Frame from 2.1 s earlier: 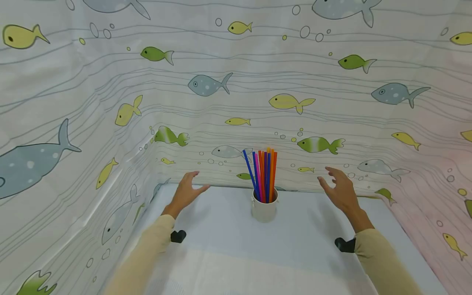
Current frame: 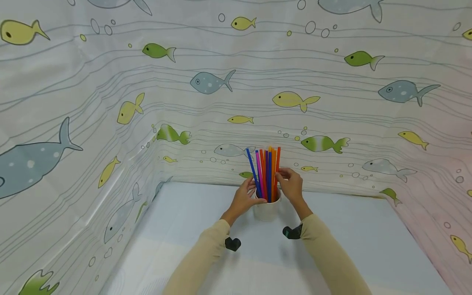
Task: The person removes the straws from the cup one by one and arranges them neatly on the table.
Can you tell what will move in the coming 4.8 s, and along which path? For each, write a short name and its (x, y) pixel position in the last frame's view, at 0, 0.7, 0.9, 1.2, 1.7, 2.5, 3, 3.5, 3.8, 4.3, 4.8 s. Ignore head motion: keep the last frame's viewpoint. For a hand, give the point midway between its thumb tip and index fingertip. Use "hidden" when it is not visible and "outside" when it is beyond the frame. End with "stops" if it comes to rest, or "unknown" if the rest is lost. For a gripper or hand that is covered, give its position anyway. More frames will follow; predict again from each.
red straw: (277, 176) (290, 154) (295, 160) (299, 177) (297, 200) (295, 217) (295, 220) (294, 220) (294, 222) stops
right hand: (273, 172) (288, 145) (293, 150) (296, 166) (295, 189) (292, 206) (291, 209) (291, 209) (290, 210) (290, 211) (292, 185)

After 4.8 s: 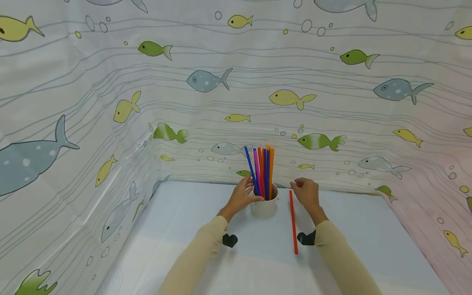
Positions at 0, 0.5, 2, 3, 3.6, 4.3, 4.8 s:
orange straw: (271, 176) (271, 176) (270, 174) (286, 150) (300, 175) (301, 204) (300, 211)
right hand: (289, 183) (272, 173) (266, 175) (283, 147) (295, 168) (297, 196) (297, 204)

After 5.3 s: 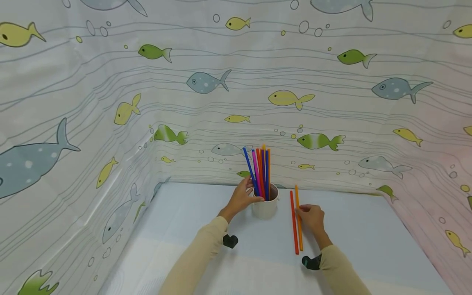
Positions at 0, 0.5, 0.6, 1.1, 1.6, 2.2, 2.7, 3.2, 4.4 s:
right hand: (295, 210) (295, 211) (294, 211) (294, 212) (294, 210) (294, 188) (275, 171) (266, 175) (264, 173)

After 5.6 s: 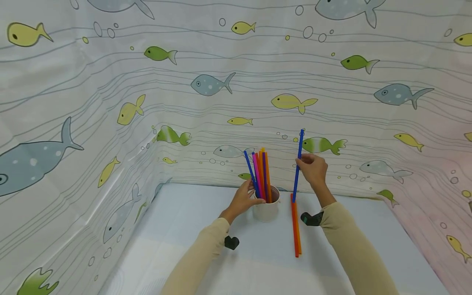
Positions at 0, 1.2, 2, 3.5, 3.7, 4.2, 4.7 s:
blue straw: (298, 166) (303, 212) (302, 222) stops
right hand: (295, 158) (299, 202) (297, 212) (292, 187) (284, 180) (266, 179) (261, 180)

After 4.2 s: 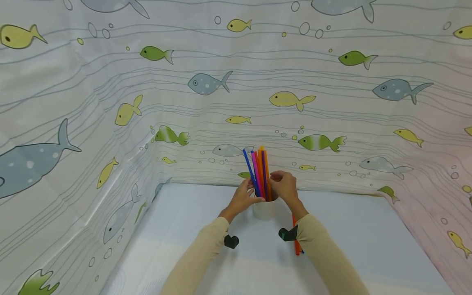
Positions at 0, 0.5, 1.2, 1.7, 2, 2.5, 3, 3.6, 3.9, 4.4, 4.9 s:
purple straw: (265, 177) (265, 177) (264, 177) (265, 177) (267, 176) (273, 162) (295, 151) (305, 184) (307, 196) (306, 208) (305, 213)
right hand: (265, 177) (261, 179) (261, 180) (262, 181) (263, 179) (270, 160) (291, 148) (302, 178) (304, 189) (302, 201) (302, 206)

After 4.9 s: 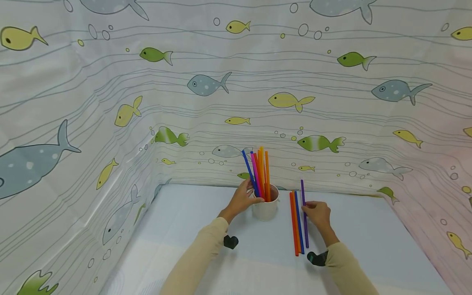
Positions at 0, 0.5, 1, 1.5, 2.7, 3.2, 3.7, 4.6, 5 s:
right hand: (301, 207) (299, 210) (298, 212) (298, 212) (291, 186) (273, 172) (265, 175) (265, 176) (266, 170)

